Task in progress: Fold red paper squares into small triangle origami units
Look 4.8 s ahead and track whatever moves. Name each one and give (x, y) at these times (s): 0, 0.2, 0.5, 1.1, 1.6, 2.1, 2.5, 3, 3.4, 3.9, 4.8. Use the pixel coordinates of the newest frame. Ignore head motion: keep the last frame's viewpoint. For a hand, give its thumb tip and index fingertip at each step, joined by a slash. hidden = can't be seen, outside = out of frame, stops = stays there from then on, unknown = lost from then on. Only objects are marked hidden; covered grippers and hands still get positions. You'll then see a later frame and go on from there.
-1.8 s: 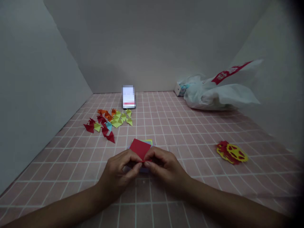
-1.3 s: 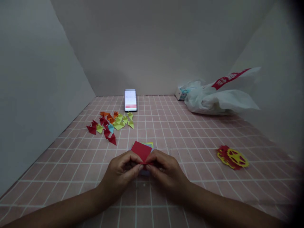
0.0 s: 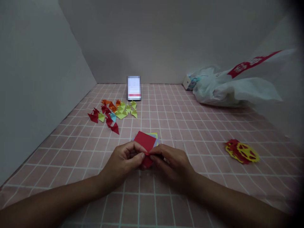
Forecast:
small folded red origami paper: (147, 160) (147, 161) (147, 161) (147, 161) (146, 160) (147, 162) (149, 160) (149, 155) (150, 158) (149, 158) (149, 151)
left hand: (148, 155)/(146, 156) (148, 155)/(147, 157) (147, 156)/(146, 154) (144, 154)/(142, 148) (145, 153)/(140, 147) (147, 155)/(141, 151) (149, 155)/(147, 159) (147, 152)/(145, 156) (146, 156)/(147, 160) (149, 152)/(144, 157) (146, 155)/(146, 155)
right hand: (152, 157)/(149, 160) (153, 157)/(148, 161) (155, 158)/(149, 165) (153, 163)/(149, 167) (152, 157)/(149, 160) (149, 156)/(154, 167) (151, 154)/(155, 165) (152, 153)/(154, 156) (152, 153)/(155, 161) (155, 150)/(155, 156) (155, 157)/(151, 159)

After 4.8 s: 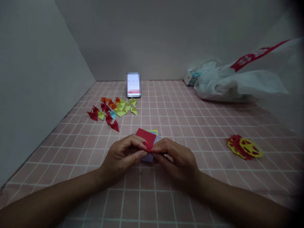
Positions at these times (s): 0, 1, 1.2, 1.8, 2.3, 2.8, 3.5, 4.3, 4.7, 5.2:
left hand: (146, 152)/(146, 152) (146, 149)/(144, 150) (146, 149)/(144, 149) (147, 150)/(143, 150) (145, 148)/(141, 149) (145, 147)/(140, 148) (147, 149)/(141, 150) (146, 145)/(143, 138) (146, 147)/(144, 139) (147, 149)/(144, 138)
right hand: (154, 154)/(151, 156) (151, 148)/(157, 154) (152, 148)/(157, 156) (151, 152)/(156, 157) (149, 152)/(153, 156) (147, 153)/(152, 159) (147, 152)/(152, 159) (149, 153)/(155, 160) stops

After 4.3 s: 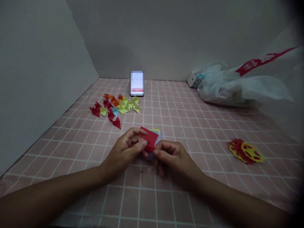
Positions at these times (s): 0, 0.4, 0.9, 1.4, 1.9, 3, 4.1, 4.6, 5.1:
small folded red origami paper: (150, 148) (151, 148) (152, 147) (151, 149) (151, 154) (151, 157) (150, 154) (151, 154) (152, 147)
left hand: (149, 143)/(146, 136) (150, 145)/(148, 137) (151, 147)/(147, 136) (152, 152)/(148, 138) (153, 157)/(151, 142) (152, 159)/(152, 144) (152, 148)/(147, 153) (152, 148)/(147, 155) (152, 144)/(147, 150)
right hand: (152, 152)/(157, 159) (152, 151)/(159, 158) (152, 150)/(158, 157) (152, 149)/(157, 157) (153, 153)/(153, 155) (153, 156)/(156, 160) (149, 152)/(151, 163) (149, 153)/(151, 164) (154, 143)/(158, 153)

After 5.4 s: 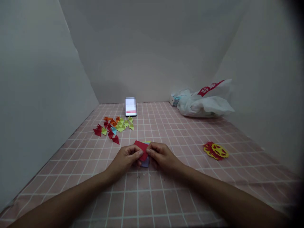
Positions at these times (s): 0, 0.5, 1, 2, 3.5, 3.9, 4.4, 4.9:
left hand: (145, 151)/(141, 157) (144, 149)/(142, 154) (146, 152)/(142, 156) (147, 158)/(142, 161) (145, 154)/(142, 152) (143, 154)/(142, 152) (143, 153)/(142, 154) (143, 155)/(143, 158)
right hand: (146, 148)/(151, 156) (144, 153)/(148, 157) (145, 150)/(148, 154) (146, 149)/(149, 159) (145, 152)/(146, 158) (145, 152)/(147, 157) (145, 154)/(146, 157) (146, 155)/(147, 158)

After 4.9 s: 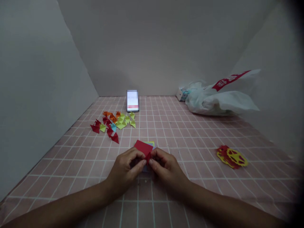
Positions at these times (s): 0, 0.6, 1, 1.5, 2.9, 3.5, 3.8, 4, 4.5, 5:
left hand: (145, 161)/(145, 164) (144, 160)/(144, 166) (144, 160)/(145, 163) (145, 161)/(145, 162) (144, 161)/(146, 160) (140, 157)/(142, 159) (141, 156)/(140, 153) (144, 159)/(144, 161) (143, 160)/(144, 164) (141, 158)/(141, 161)
right hand: (148, 161)/(149, 164) (146, 162)/(146, 160) (146, 163)/(146, 160) (146, 163)/(151, 164) (149, 162)/(146, 164) (151, 161)/(151, 166) (151, 159)/(152, 164) (150, 161)/(151, 166) (150, 162)/(153, 168) (151, 157)/(150, 158)

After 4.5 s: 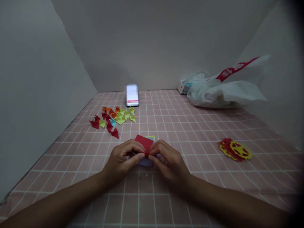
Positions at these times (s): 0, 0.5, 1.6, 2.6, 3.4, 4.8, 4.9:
small folded red origami paper: (147, 154) (147, 154) (146, 156) (144, 160) (147, 161) (148, 157) (148, 157)
left hand: (143, 154)/(144, 158) (140, 152)/(141, 155) (146, 154)/(144, 158) (145, 152)/(143, 158) (150, 160)/(145, 164) (148, 157)/(145, 161) (148, 156)/(144, 162)
right hand: (150, 156)/(153, 161) (151, 151)/(150, 152) (147, 157)/(149, 160) (147, 157)/(150, 162) (147, 154)/(151, 159) stops

